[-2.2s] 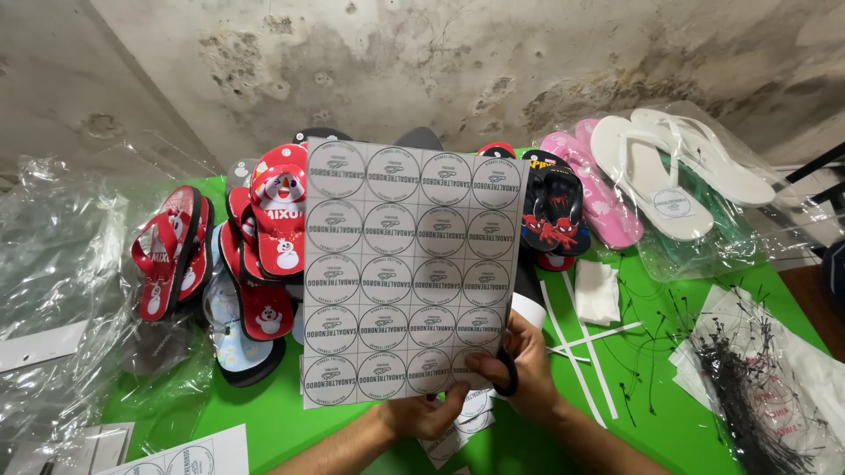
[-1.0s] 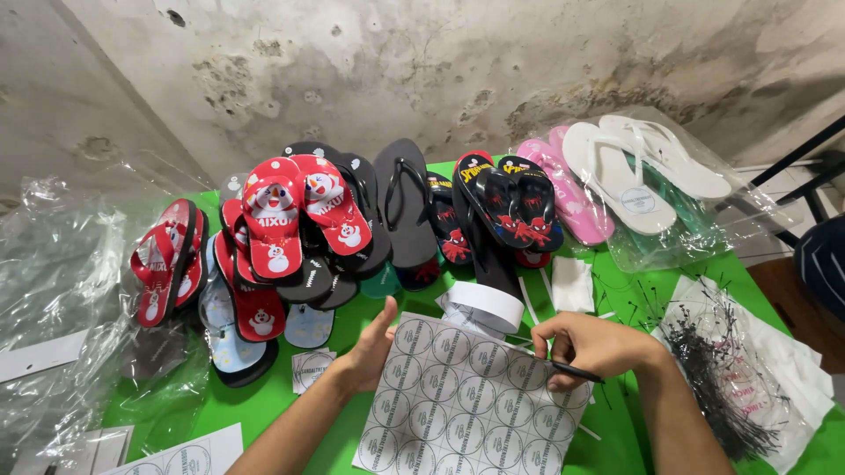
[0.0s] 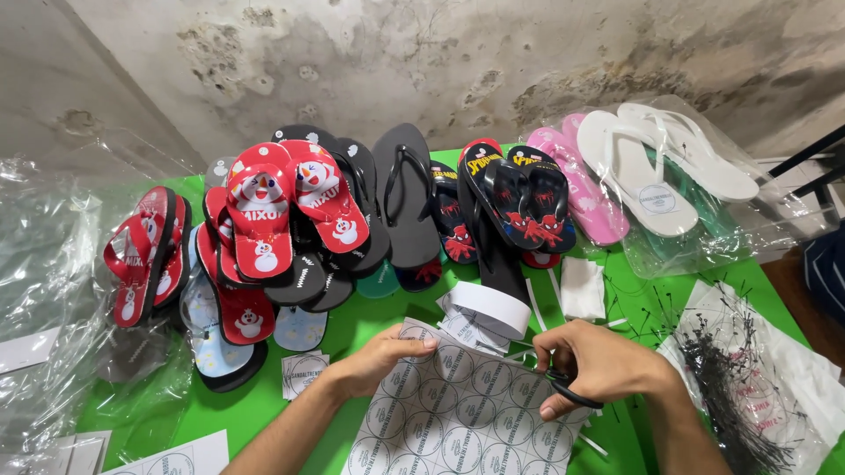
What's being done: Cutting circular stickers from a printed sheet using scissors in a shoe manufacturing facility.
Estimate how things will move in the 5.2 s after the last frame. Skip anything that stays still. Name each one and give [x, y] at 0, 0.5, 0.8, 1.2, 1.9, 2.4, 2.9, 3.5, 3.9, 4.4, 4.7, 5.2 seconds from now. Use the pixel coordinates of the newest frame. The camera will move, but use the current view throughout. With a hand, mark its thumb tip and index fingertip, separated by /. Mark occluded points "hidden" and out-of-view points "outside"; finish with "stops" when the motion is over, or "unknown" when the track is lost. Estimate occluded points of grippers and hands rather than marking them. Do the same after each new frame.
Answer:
black-handled scissors: [547, 375] [545, 374] [538, 368] [539, 367] [541, 367] [536, 368] [532, 370] stops
right hand: [540, 420]/[550, 380] [536, 415]/[547, 378] [535, 411]/[547, 376] [534, 406]/[546, 374] [537, 406]/[549, 374] [530, 408]/[542, 375] [522, 408]/[540, 377] [525, 407]/[542, 374] [527, 406]/[543, 374] [528, 407]/[542, 374] [528, 407]/[542, 374] [519, 409]/[539, 375]

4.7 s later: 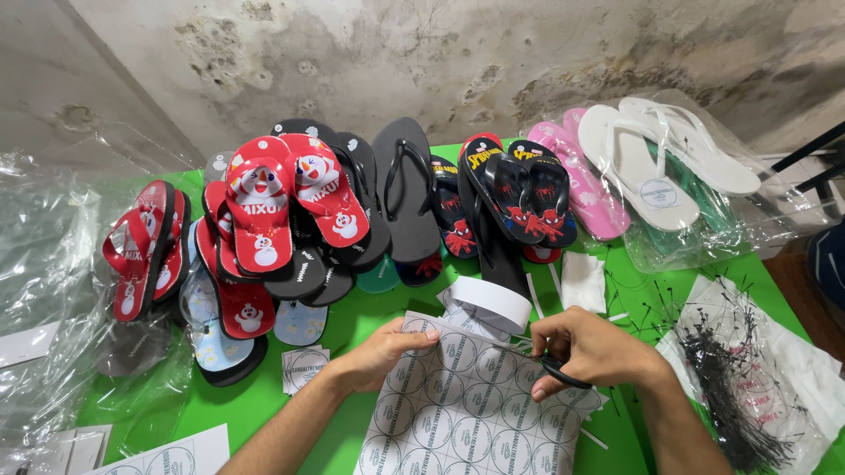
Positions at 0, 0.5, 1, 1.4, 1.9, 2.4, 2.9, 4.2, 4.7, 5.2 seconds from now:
black-handled scissors: [536, 359] [531, 362] [527, 364] [527, 361] [527, 359] [529, 359] [530, 359] [517, 363] stops
left hand: [436, 338]/[433, 325] [439, 339]/[438, 335] [439, 344]/[401, 326] [438, 344]/[436, 332] [438, 343]/[439, 335] [438, 344]/[437, 337] [438, 344]/[436, 337] [443, 347]/[444, 341] [442, 345]/[438, 343] [442, 345]/[434, 346]
right hand: [531, 400]/[545, 367] [522, 403]/[543, 368] [518, 405]/[541, 369] [519, 404]/[539, 368] [521, 402]/[543, 366] [523, 401]/[541, 368] [525, 401]/[543, 368] [508, 407]/[532, 370] stops

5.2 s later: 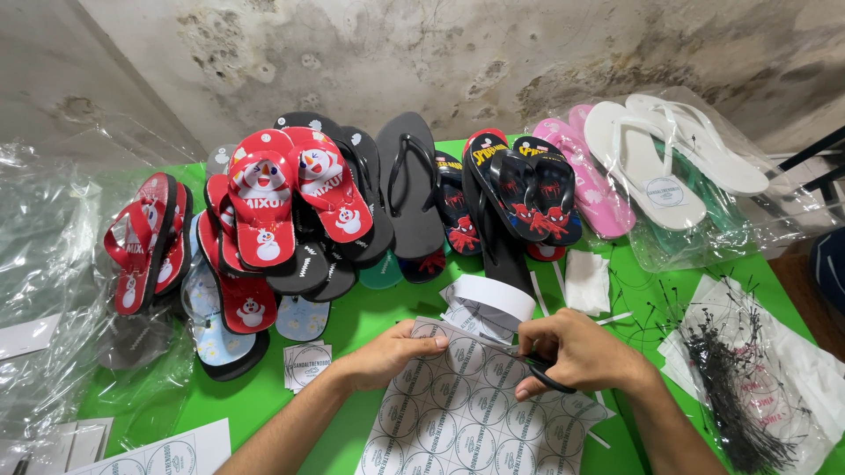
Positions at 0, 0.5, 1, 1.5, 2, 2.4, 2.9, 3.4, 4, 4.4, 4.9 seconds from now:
left hand: [445, 342]/[436, 343] [444, 342]/[438, 341] [444, 342]/[437, 341] [446, 344]/[445, 343] [450, 345]/[459, 356] [450, 344]/[447, 355] [447, 343]/[450, 347] [450, 344]/[455, 357] [451, 345]/[450, 361] [453, 350]/[460, 363] [455, 352]/[460, 370]

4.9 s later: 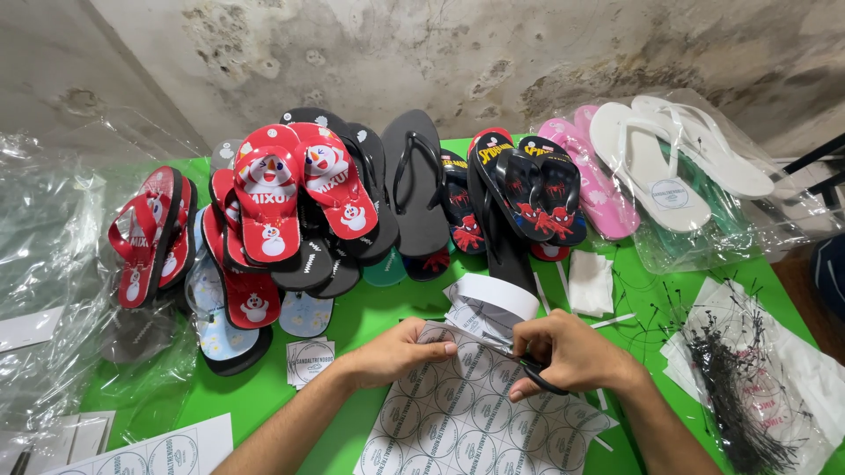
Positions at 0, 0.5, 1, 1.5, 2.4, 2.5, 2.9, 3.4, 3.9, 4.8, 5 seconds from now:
right hand: [510, 401]/[529, 368] [502, 404]/[522, 369] [500, 402]/[523, 367] [503, 401]/[523, 368] [506, 399]/[526, 368] [505, 400]/[526, 367] [506, 398]/[525, 365] [505, 397]/[525, 366] [497, 403]/[518, 370] [492, 401]/[512, 370] [493, 401]/[511, 368]

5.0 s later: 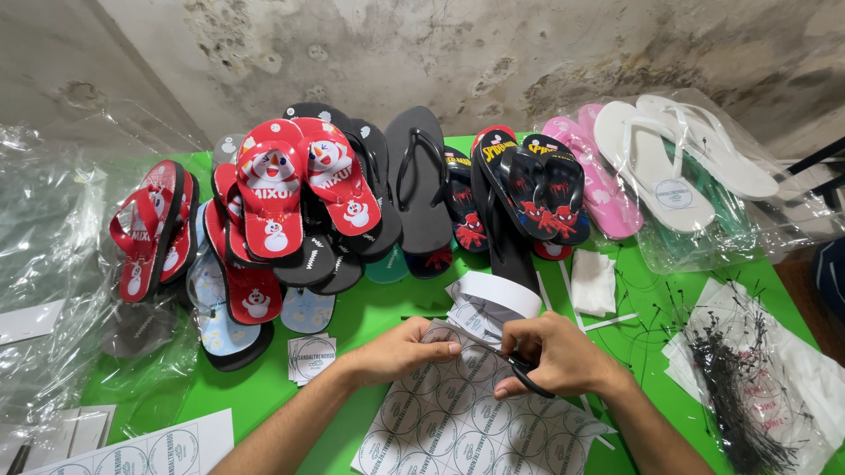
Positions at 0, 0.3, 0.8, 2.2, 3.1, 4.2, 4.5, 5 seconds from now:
left hand: [461, 349]/[458, 361] [461, 349]/[464, 359] [461, 349]/[449, 362] [459, 341]/[447, 358] [460, 345]/[464, 361] [461, 344]/[453, 361] [461, 344]/[441, 359] [460, 338]/[427, 350]

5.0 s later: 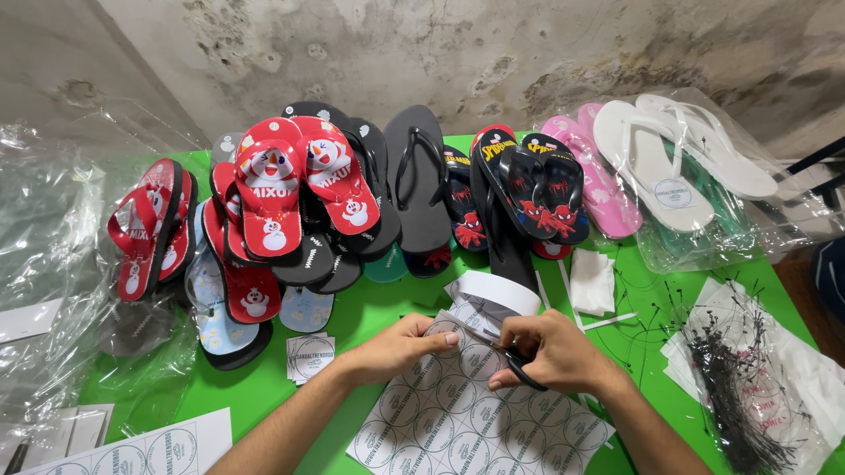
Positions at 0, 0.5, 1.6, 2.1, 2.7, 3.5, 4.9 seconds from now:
right hand: [489, 389]/[512, 362] [487, 389]/[511, 361] [477, 393]/[501, 365] [478, 391]/[501, 363] [479, 390]/[501, 364] [482, 389]/[500, 364] [469, 388]/[492, 364]

